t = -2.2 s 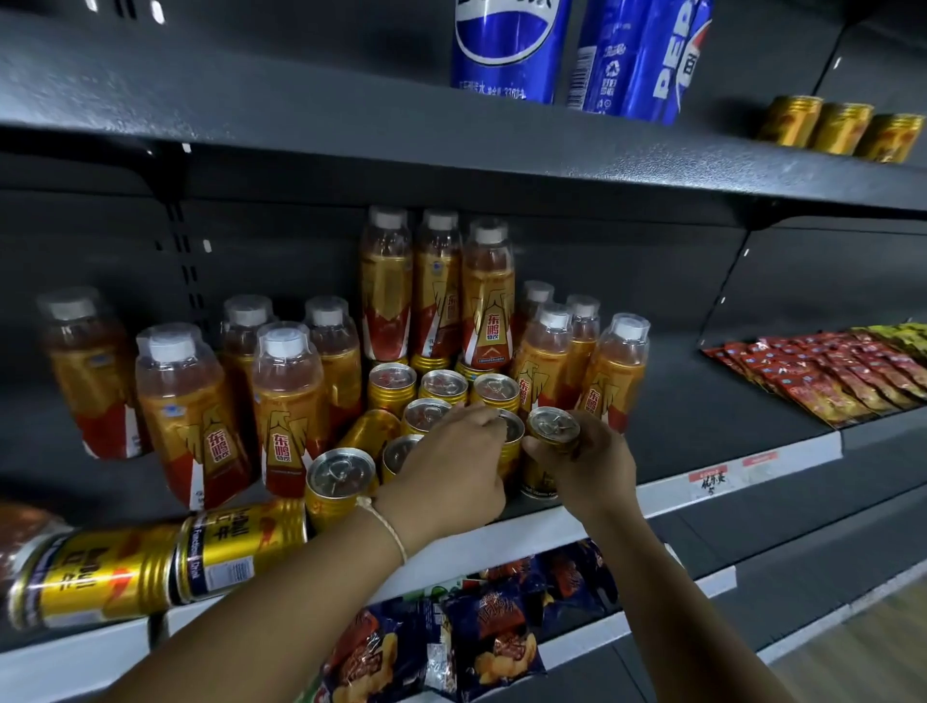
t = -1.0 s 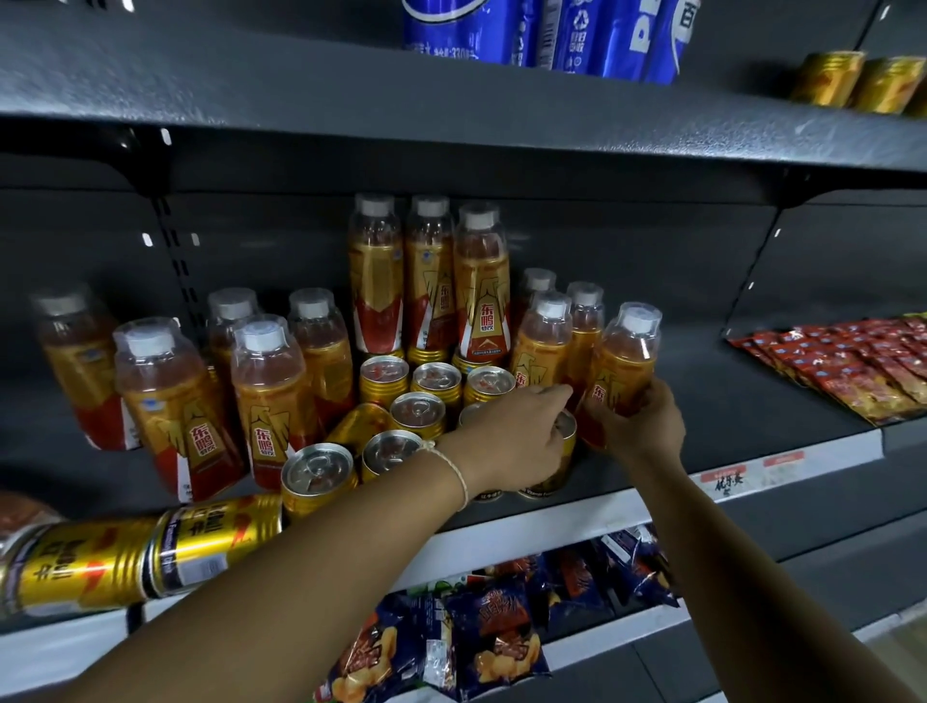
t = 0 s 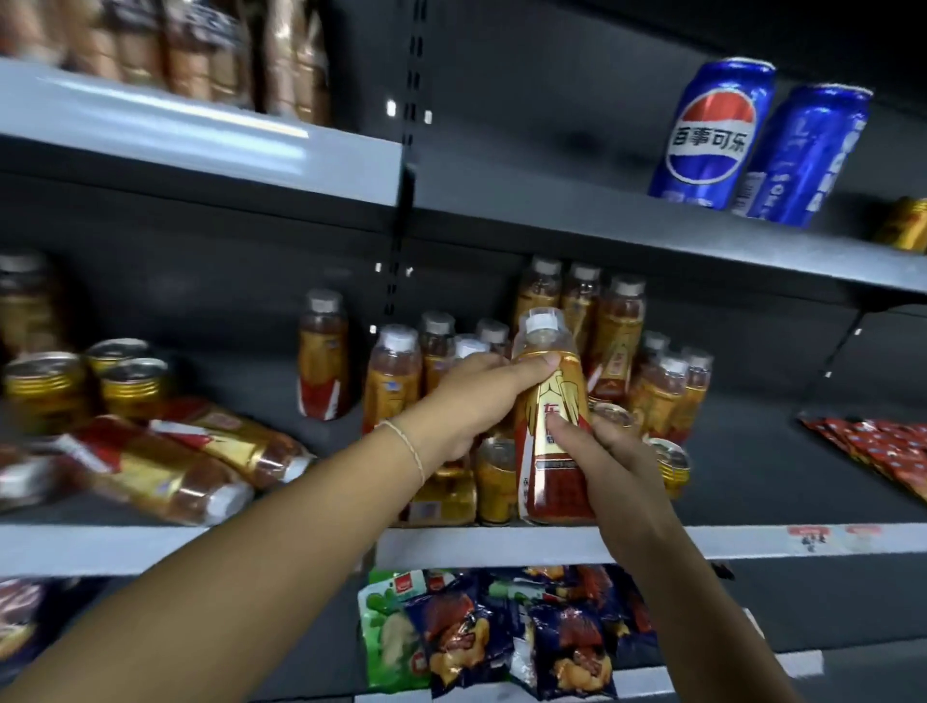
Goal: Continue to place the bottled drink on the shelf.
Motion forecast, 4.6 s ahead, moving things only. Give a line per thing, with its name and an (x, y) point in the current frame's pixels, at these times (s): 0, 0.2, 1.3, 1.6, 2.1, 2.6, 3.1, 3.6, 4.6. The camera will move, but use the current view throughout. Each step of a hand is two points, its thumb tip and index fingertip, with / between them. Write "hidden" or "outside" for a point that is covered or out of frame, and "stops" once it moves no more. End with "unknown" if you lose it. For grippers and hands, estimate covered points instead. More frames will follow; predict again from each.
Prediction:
gold and red drink bottle: (550, 420) (415, 426) outside outside outside outside outside outside outside
left hand: (559, 359)/(546, 379) (436, 356)/(429, 379) outside outside outside outside outside outside outside
right hand: (552, 418)/(537, 414) (413, 433)/(417, 419) outside outside outside outside outside outside outside

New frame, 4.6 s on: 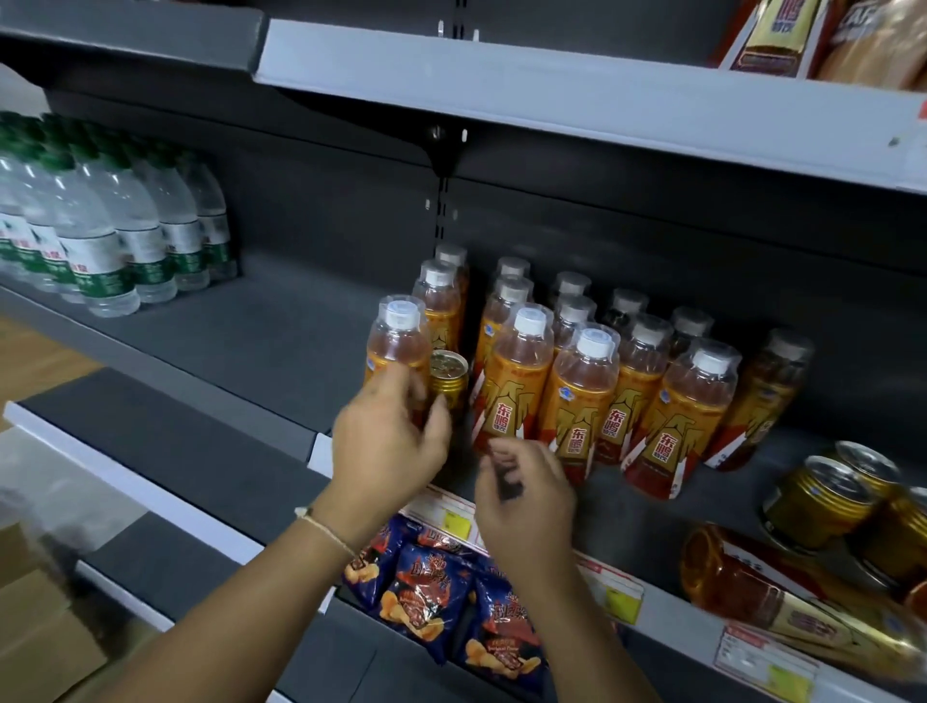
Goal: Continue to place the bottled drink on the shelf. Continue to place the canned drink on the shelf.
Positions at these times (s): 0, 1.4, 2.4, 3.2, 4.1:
gold and red drink bottle: (397, 365) (376, 342) (354, 343) hidden hidden
gold drink can: (446, 384) (439, 385) (509, 421) hidden hidden
left hand: (440, 399)/(419, 399) (375, 360)/(377, 341) (506, 493)/(518, 427) unknown
right hand: (488, 462)/(491, 441) (414, 395)/(465, 374) (484, 411)/(528, 401) unknown

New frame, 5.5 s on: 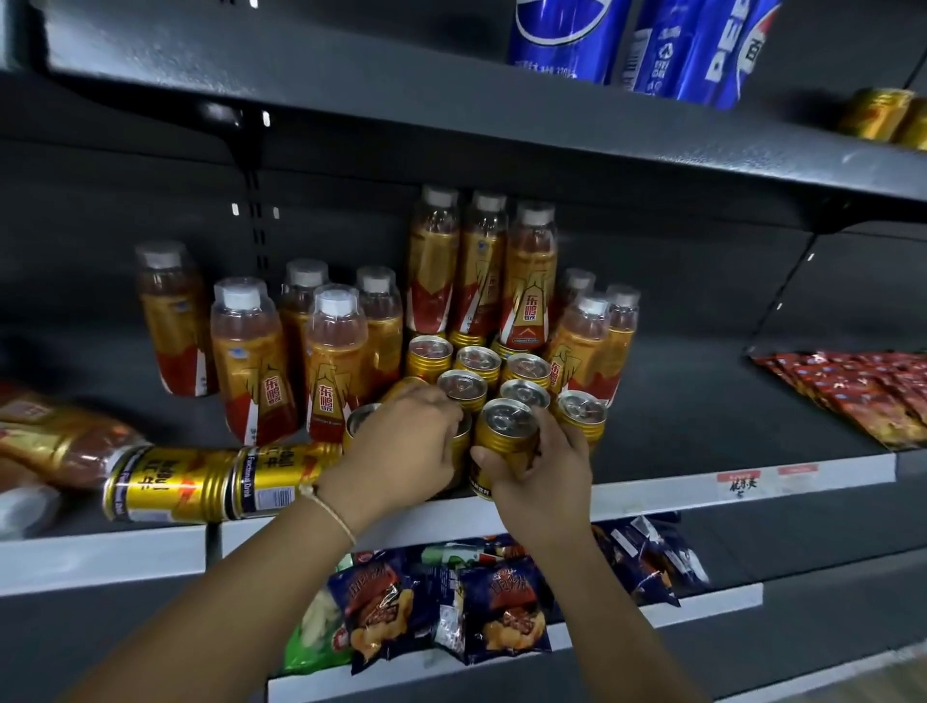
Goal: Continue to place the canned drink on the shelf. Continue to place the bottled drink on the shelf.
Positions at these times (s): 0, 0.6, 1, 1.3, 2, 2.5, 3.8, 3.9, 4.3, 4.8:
gold and red drink bottle: (614, 345) (614, 345) (614, 345) (614, 345) (614, 345) (612, 348) (514, 362) (441, 376) outside outside
left hand: (447, 427)/(454, 428) (450, 436)/(439, 438) (437, 438)/(433, 437) (444, 430)/(433, 432) (547, 379)/(550, 323) (585, 369)/(595, 323) (538, 436)/(519, 371) (463, 448)/(447, 384) outside outside
right hand: (476, 451)/(526, 405) (463, 446)/(516, 400) (467, 453)/(507, 417) (477, 450)/(501, 423) (606, 360)/(616, 351) (605, 352)/(620, 316) (499, 321)/(522, 296) (422, 317)/(441, 308) outside outside

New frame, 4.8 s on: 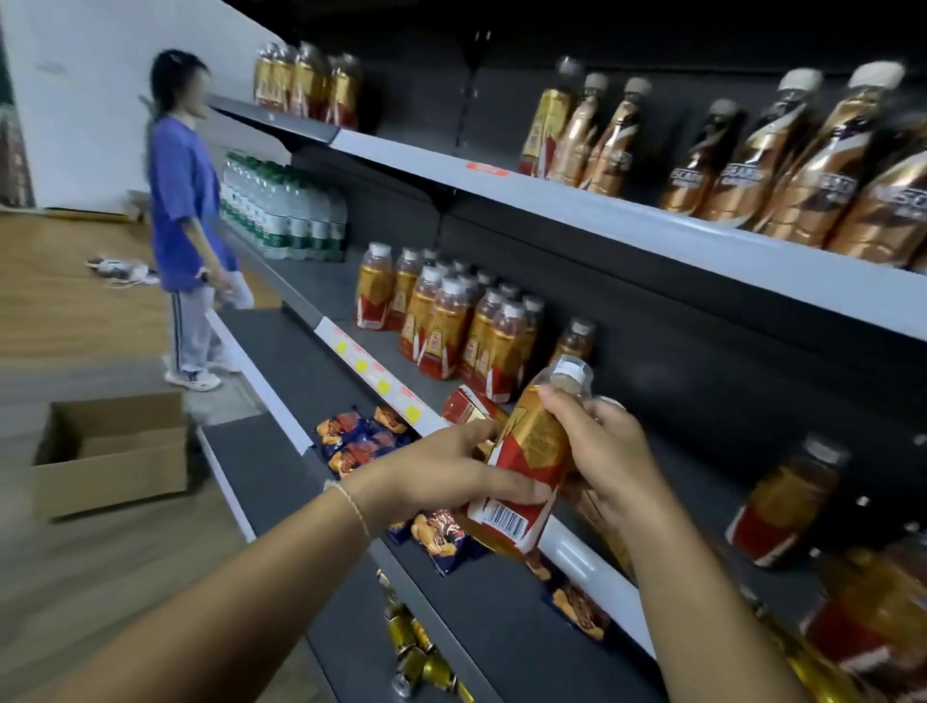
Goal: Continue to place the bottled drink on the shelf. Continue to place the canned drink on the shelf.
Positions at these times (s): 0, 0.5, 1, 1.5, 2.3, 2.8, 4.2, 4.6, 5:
gold and red drink bottle: (529, 458) (443, 346) (393, 315) (381, 295) (392, 290) (378, 285) hidden hidden hidden
left hand: (541, 491)/(531, 455) (452, 377)/(448, 355) (401, 347)/(391, 319) (381, 329)/(372, 304) (388, 320)/(386, 304) (372, 296)/(358, 295) (832, 583)/(890, 542) (877, 641)/outside (749, 539)/(803, 514)
right hand: (538, 386)/(544, 407) (437, 308)/(451, 315) (386, 286)/(412, 284) (370, 277)/(397, 277) (386, 281)/(420, 275) (393, 280)/(413, 266) (898, 657)/(904, 632) outside (825, 573)/(847, 552)

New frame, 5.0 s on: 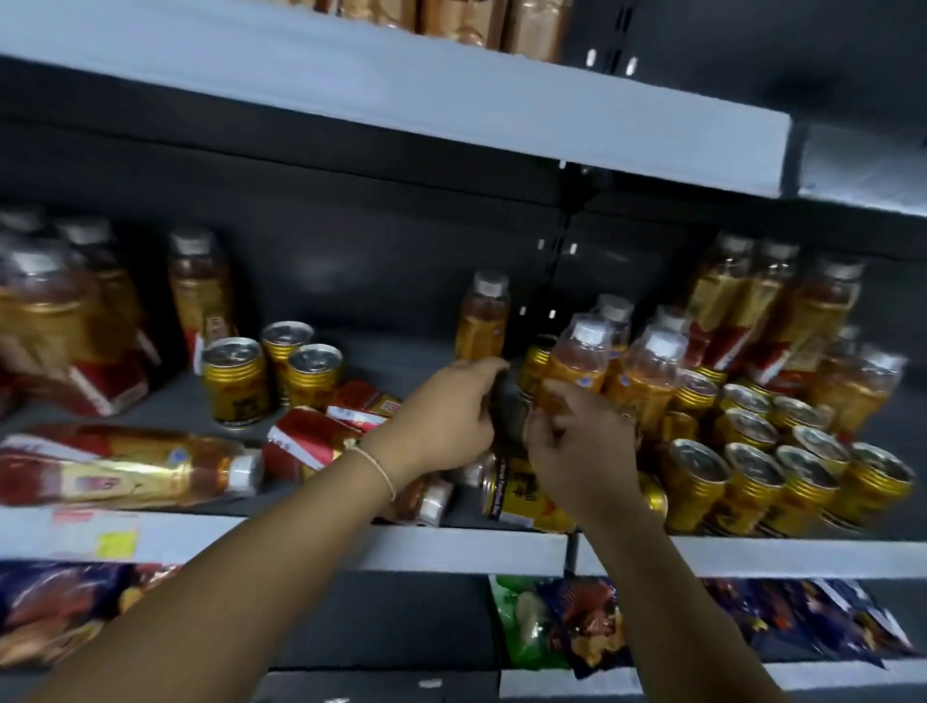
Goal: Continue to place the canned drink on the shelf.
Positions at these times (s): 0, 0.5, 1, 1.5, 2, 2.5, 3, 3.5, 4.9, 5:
gold drink can: (235, 381) (234, 381) (233, 382) (253, 320) (566, 368) (881, 452) (912, 495) (865, 492) (853, 488) (853, 488)
left hand: (476, 414)/(503, 361) (253, 357)/(255, 319) (254, 389)/(235, 357) (275, 276)/(256, 270) (611, 347)/(558, 276) outside/(864, 384) (863, 457)/(867, 447) (820, 473)/(818, 448) (839, 411)/(835, 383) (837, 409)/(827, 378)
right hand: (536, 409)/(541, 378) (347, 361)/(353, 322) (269, 346)/(270, 313) (238, 357)/(272, 291) (543, 399)/(565, 340) (834, 473)/(868, 418) (875, 516)/(918, 468) (833, 510)/(883, 474) (892, 403)/(900, 394) (867, 395)/(891, 375)

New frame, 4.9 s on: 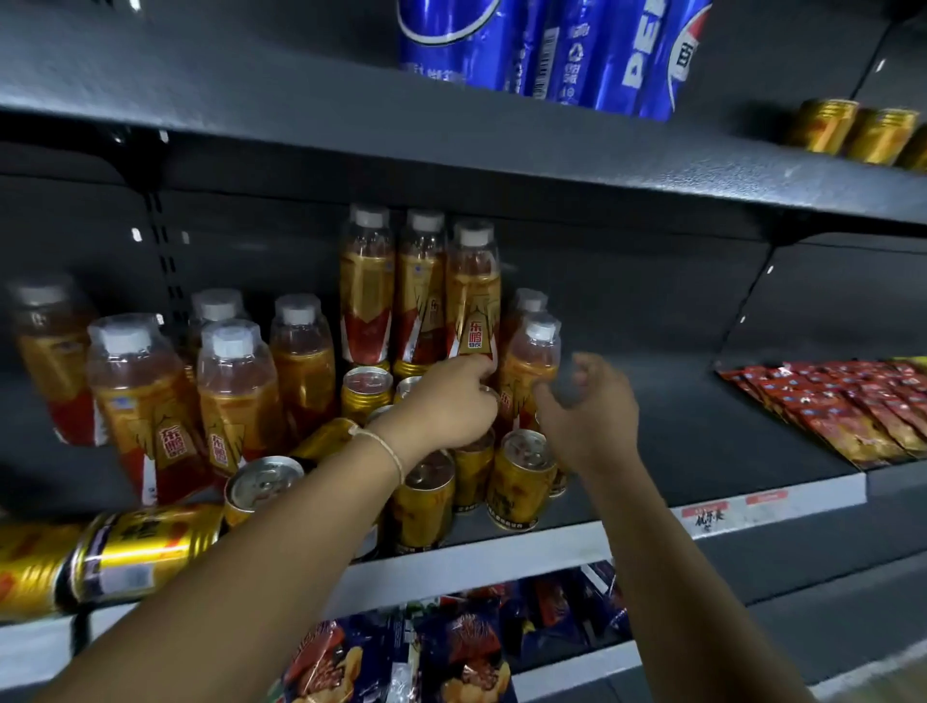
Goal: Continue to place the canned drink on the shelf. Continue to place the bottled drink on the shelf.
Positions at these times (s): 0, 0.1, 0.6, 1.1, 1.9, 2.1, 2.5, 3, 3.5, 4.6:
gold and red drink bottle: (529, 374) (529, 374) (528, 371) (561, 351) (559, 331) (446, 366) (5, 487) outside outside outside
left hand: (480, 396)/(496, 364) (484, 394)/(496, 359) (476, 369)/(471, 347) (513, 367)/(516, 350) (571, 400)/(530, 324) (454, 431)/(428, 373) outside outside outside outside
right hand: (539, 380)/(560, 368) (526, 373)/(565, 348) (507, 360)/(533, 342) (539, 343)/(569, 331) (557, 273)/(564, 280) (448, 285)/(466, 297) (34, 319)/(99, 355) outside outside unknown

